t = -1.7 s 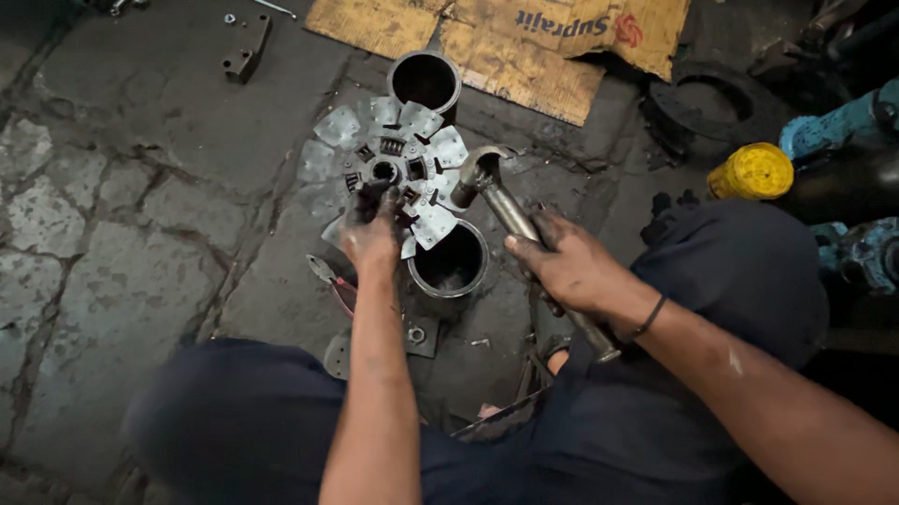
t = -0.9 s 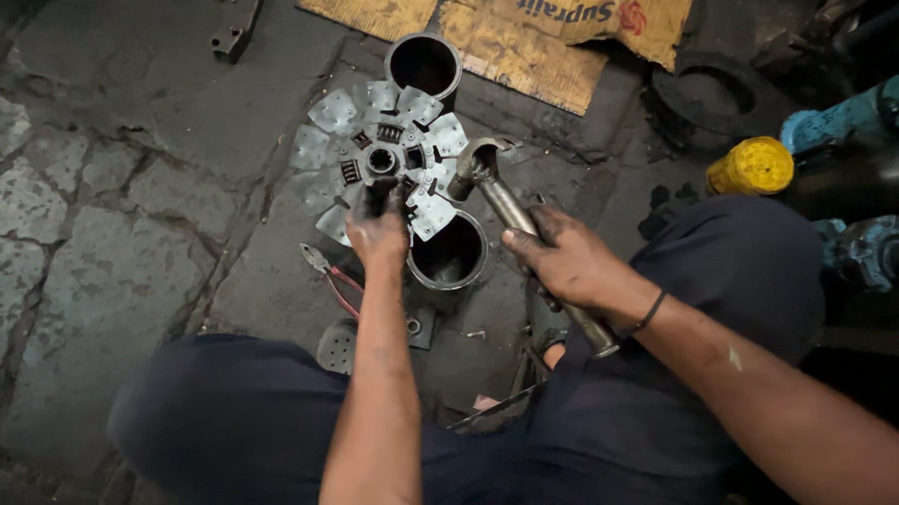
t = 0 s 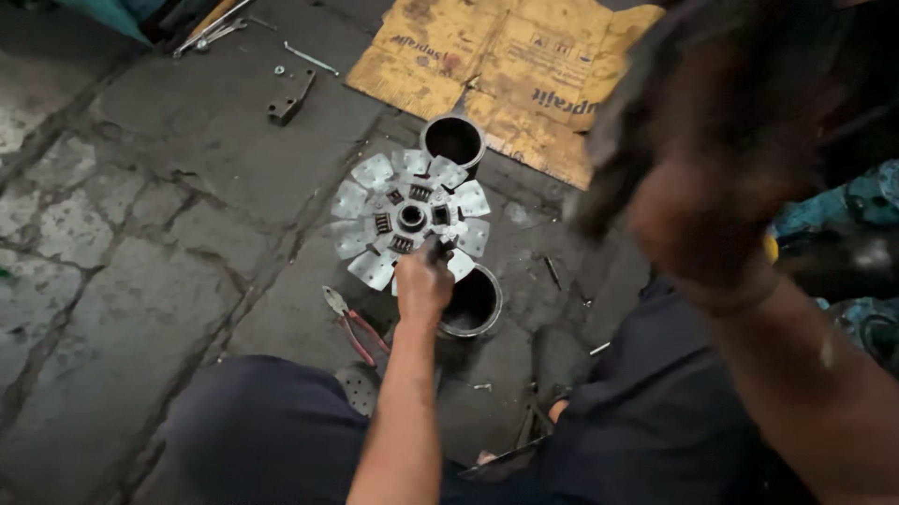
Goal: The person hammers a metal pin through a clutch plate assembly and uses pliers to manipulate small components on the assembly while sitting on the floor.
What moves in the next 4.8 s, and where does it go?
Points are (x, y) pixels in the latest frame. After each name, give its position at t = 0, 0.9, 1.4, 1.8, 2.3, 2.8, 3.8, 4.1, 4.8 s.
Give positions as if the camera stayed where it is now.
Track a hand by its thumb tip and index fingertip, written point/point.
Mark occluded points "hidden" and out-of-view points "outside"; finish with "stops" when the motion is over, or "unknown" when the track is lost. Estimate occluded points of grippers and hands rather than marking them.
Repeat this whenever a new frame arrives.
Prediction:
steel claw hammer: (660, 98) (545, 267) (545, 270) (547, 268) (549, 267) (547, 267) (488, 296) (490, 295) (500, 290)
clutch plate with springs: (412, 216) (412, 216) (402, 218) (394, 218) stops
dark metal punch pin: (434, 248) (380, 245) hidden hidden hidden hidden hidden hidden hidden
left hand: (442, 257)/(445, 247) (403, 242)/(399, 240) (399, 282)/(357, 300) (370, 287)/(351, 290) (362, 281)/(333, 282) (368, 275)/(328, 286) (376, 269)/(347, 280) (378, 266)/(351, 276) (371, 273)/(363, 289)
right hand: (558, 188)/(563, 167) (532, 275)/(541, 287) (533, 263)/(539, 287) (532, 264)/(539, 284) (533, 264)/(538, 282) (532, 264)/(537, 282) (474, 306)/(493, 313) (477, 304)/(495, 305) (487, 294)/(504, 302)

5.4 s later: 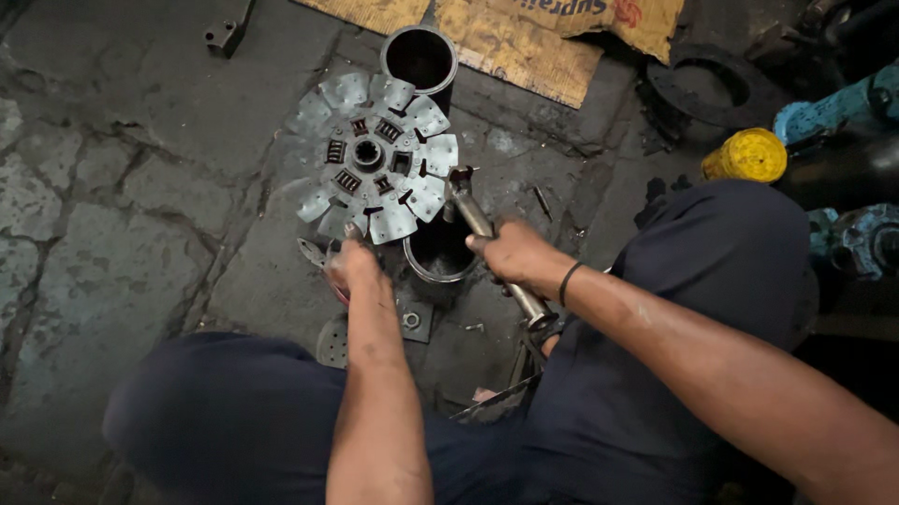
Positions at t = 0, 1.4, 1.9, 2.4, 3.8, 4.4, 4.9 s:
steel claw hammer: (485, 234) (500, 218) (487, 223) (741, 76) (528, 235) (525, 235) (483, 196)
dark metal punch pin: hidden (386, 189) (426, 199) (431, 194) (387, 188) (389, 187) (412, 184)
left hand: (352, 226)/(356, 240) (398, 191)/(390, 178) (428, 205)/(432, 192) (428, 208)/(438, 188) (397, 194)/(392, 183) (397, 192)/(390, 178) (412, 197)/(415, 182)
right hand: (468, 239)/(489, 251) (484, 220)/(504, 242) (481, 238)/(498, 208) (524, 180)/(544, 159) (509, 241)/(522, 252) (505, 245)/(516, 254) (479, 228)/(497, 213)

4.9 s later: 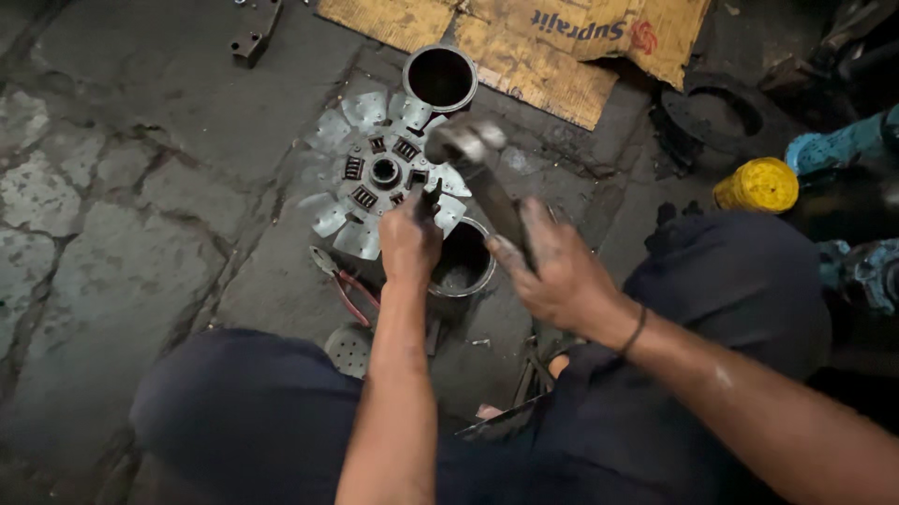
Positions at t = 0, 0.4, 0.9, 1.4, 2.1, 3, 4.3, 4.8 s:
steel claw hammer: (501, 213) (511, 84) (529, 172) (537, 200) (529, 204) (531, 206) (496, 162) (499, 210)
dark metal punch pin: (428, 198) (424, 200) (421, 199) (387, 205) (407, 198) (401, 200) (420, 203) (422, 211)
left hand: (427, 210)/(431, 196) (419, 207)/(426, 196) (421, 211)/(424, 195) (398, 207)/(393, 198) (410, 207)/(400, 192) (406, 214)/(398, 195) (418, 213)/(424, 196) (420, 216)/(422, 196)
right hand: (497, 245)/(514, 230) (505, 170)/(521, 167) (510, 201)/(532, 198) (518, 213)/(536, 226) (513, 218)/(524, 231) (513, 218)/(527, 231) (488, 189)/(507, 158) (498, 235)/(520, 216)

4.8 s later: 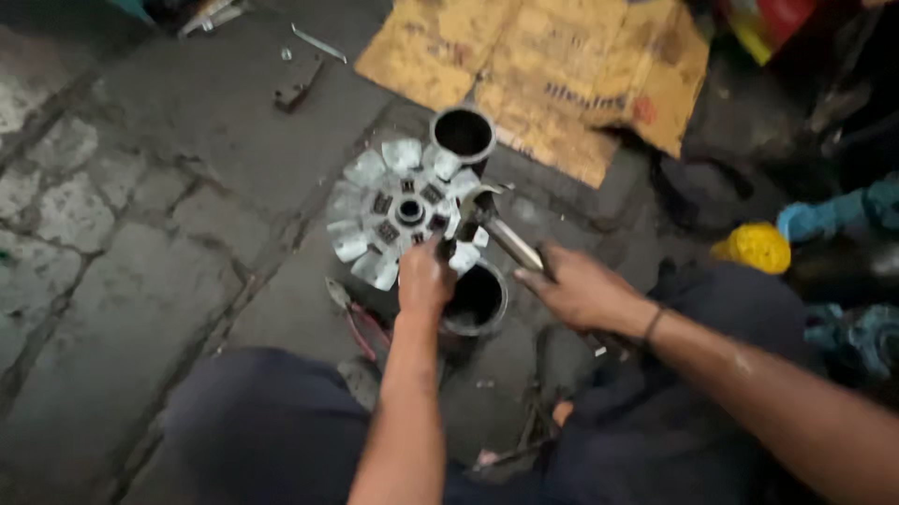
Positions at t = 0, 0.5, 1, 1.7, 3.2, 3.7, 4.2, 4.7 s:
steel claw hammer: (520, 250) (560, 235) (562, 234) (561, 237) (560, 225) (561, 230) (555, 234) (552, 234)
dark metal punch pin: (444, 248) (401, 232) (348, 284) (318, 251) hidden hidden hidden (348, 283)
left hand: (442, 252)/(445, 234) (421, 235)/(413, 228) (376, 272)/(360, 285) (340, 252)/(319, 252) (363, 269)/(368, 279) (364, 270)/(365, 273) (357, 272)/(364, 270) (367, 270)/(360, 273)
right hand: (518, 273)/(539, 256) (549, 239)/(553, 255) (547, 235)/(549, 244) (546, 239)/(553, 256) (549, 229)/(553, 256) (550, 229)/(556, 258) (541, 236)/(552, 264) (538, 235)/(547, 260)

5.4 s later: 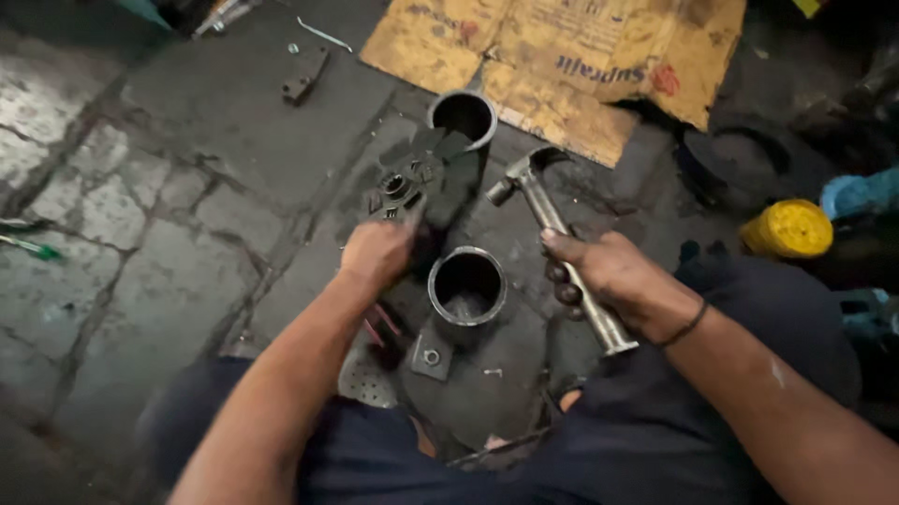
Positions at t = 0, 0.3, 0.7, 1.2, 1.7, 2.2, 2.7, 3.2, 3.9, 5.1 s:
steel claw hammer: (558, 236) (574, 240) (575, 226) (560, 223) (543, 231) (541, 230) (543, 232) (539, 230) (543, 225) (557, 227)
clutch plate with springs: (400, 189) (358, 210) (405, 211) (424, 236) (429, 233) (412, 221) (414, 224) (412, 230) (404, 222) (395, 210)
dark metal punch pin: (330, 255) (319, 240) (303, 217) (333, 253) (341, 263) (327, 261) (332, 282) hidden hidden (304, 239)
left hand: (399, 245)/(408, 218) (342, 152)/(334, 148) (331, 173)/(337, 175) (351, 242)/(347, 248) (357, 237)/(355, 265) (341, 237)/(337, 265) (343, 252)/(350, 269) (344, 250)/(355, 252) (353, 256)/(361, 262) (337, 216)/(306, 236)
right hand: (544, 235)/(550, 267) (563, 235)/(567, 266) (563, 223)/(565, 253) (547, 222)/(555, 254) (530, 230)/(539, 260) (528, 230)/(540, 259) (529, 232)/(540, 261) (524, 228)/(535, 256) (532, 225)/(540, 254) (543, 228)/(553, 255)

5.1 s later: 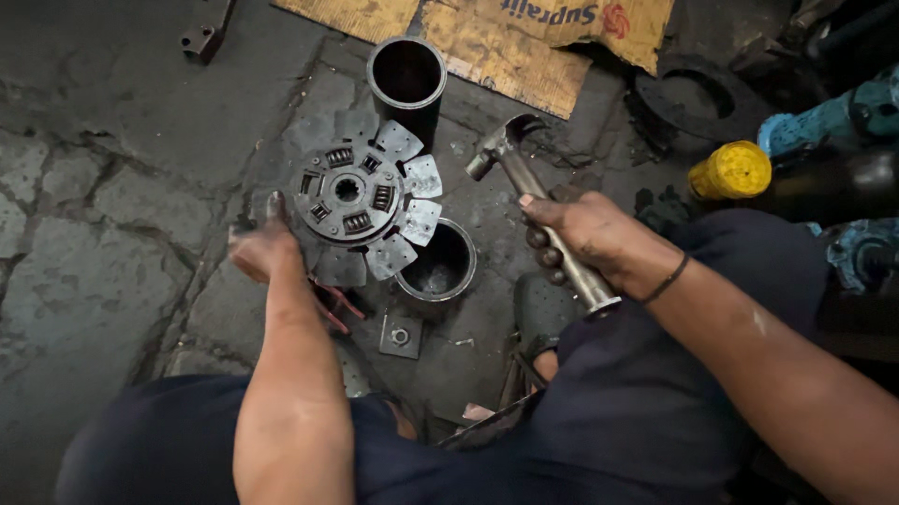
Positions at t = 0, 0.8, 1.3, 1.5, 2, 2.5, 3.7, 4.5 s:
steel claw hammer: (537, 201) (523, 208) (528, 211) (529, 206) (522, 209) (523, 213) (666, 65) (443, 212)
dark metal punch pin: (242, 227) (265, 240) (268, 248) (260, 260) (364, 200) (369, 204) (395, 205) (390, 198)
left hand: (278, 198)/(244, 224) (282, 210)/(270, 237) (273, 220)/(281, 241) (258, 236)/(249, 264) (377, 193)/(366, 185) (374, 201)/(368, 189) (396, 216)/(403, 200) (391, 215)/(398, 201)
right hand: (522, 202)/(533, 232) (507, 211)/(521, 244) (512, 212)/(527, 244) (514, 209)/(529, 243) (506, 213)/(519, 245) (505, 216)/(517, 240) (486, 201)/(518, 168) (452, 238)/(479, 226)

